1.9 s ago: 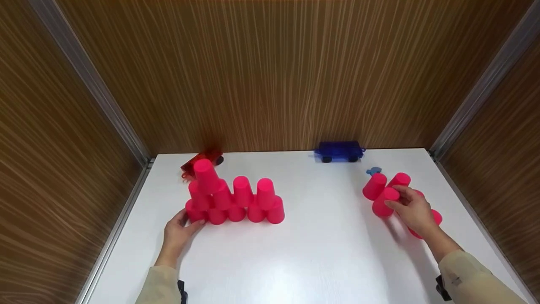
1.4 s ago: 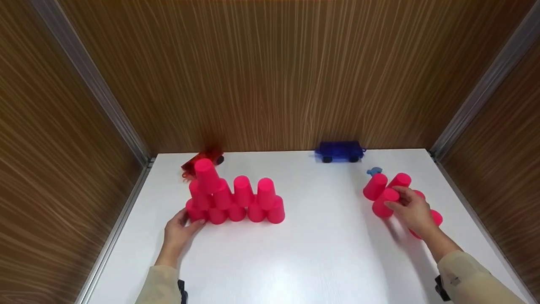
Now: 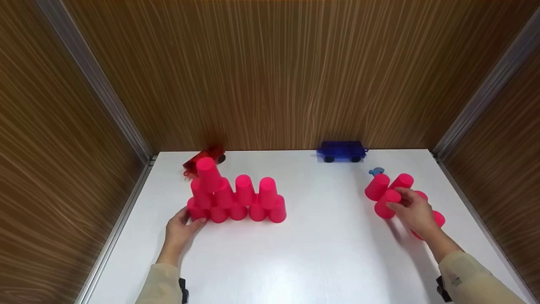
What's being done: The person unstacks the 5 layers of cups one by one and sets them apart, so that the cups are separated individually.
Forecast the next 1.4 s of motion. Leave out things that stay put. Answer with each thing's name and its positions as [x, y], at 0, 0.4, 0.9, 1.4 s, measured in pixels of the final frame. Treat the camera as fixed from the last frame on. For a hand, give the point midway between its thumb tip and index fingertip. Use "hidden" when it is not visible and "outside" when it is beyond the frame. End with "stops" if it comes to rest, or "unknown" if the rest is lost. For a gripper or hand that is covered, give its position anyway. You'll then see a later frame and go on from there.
right hand: [395, 194] [394, 194] [396, 185] [327, 157]

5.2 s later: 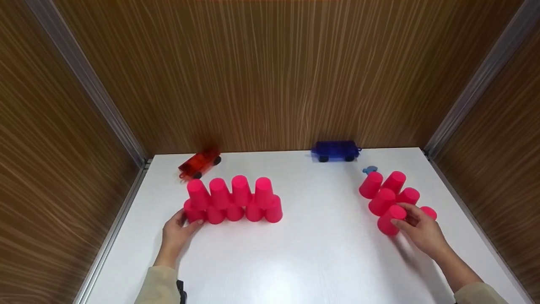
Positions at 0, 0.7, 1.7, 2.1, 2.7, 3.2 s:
pink plastic cup: [263, 193] [263, 193] [263, 193] [263, 193] [264, 193] [275, 183]
right hand: [398, 210] [400, 208] [318, 172] [275, 174] [264, 183] [278, 173]

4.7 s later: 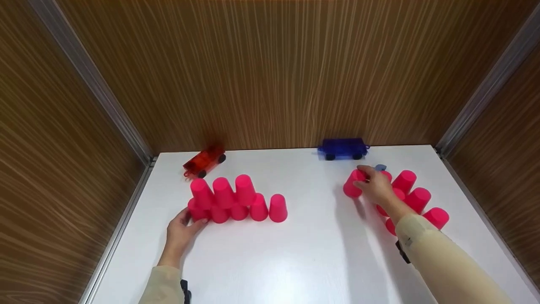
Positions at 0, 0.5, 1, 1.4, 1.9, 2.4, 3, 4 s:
pink plastic cup: [245, 190] [245, 190] [245, 190] [245, 190] [245, 190] [245, 190] [245, 190] [311, 178]
right hand: [359, 172] [360, 174] [361, 175] [360, 175] [351, 159] [279, 164] [246, 179] [316, 171]

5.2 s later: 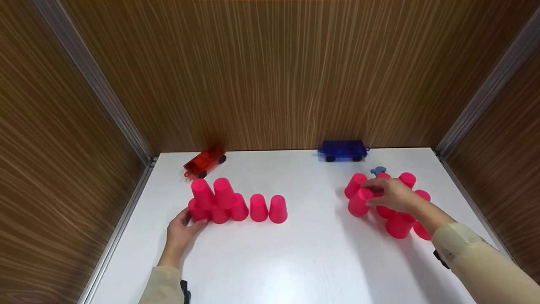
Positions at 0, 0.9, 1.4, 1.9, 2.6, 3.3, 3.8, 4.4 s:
pink plastic cup: [224, 193] [224, 193] [224, 193] [224, 193] [224, 193] [225, 192] [230, 192] [281, 187]
right hand: [368, 193] [369, 195] [370, 195] [355, 179] [254, 172] [225, 183] [230, 183] [285, 179]

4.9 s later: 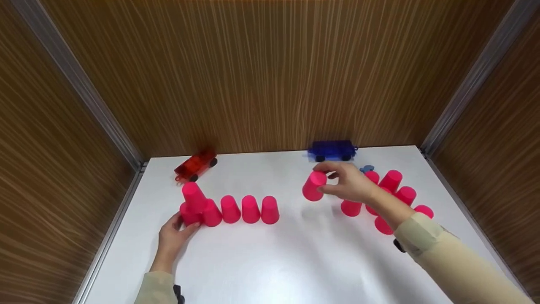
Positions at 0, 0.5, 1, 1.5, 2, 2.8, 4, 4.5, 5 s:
pink plastic cup: [314, 186] [344, 205] [358, 218] stops
pink plastic cup: [194, 198] [194, 198] [194, 198] [194, 198] [194, 198] [194, 198] [194, 198] [194, 198] [202, 190]
right hand: [320, 179] [349, 197] [364, 210] [365, 213] [365, 214] [361, 202] [199, 180] [192, 188] [201, 182]

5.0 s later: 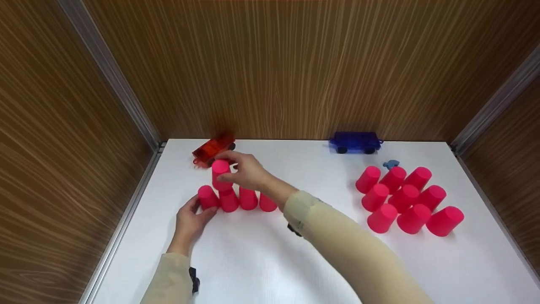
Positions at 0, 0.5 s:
pink plastic cup: [221, 175] [275, 156]
right hand: [222, 166] [279, 148]

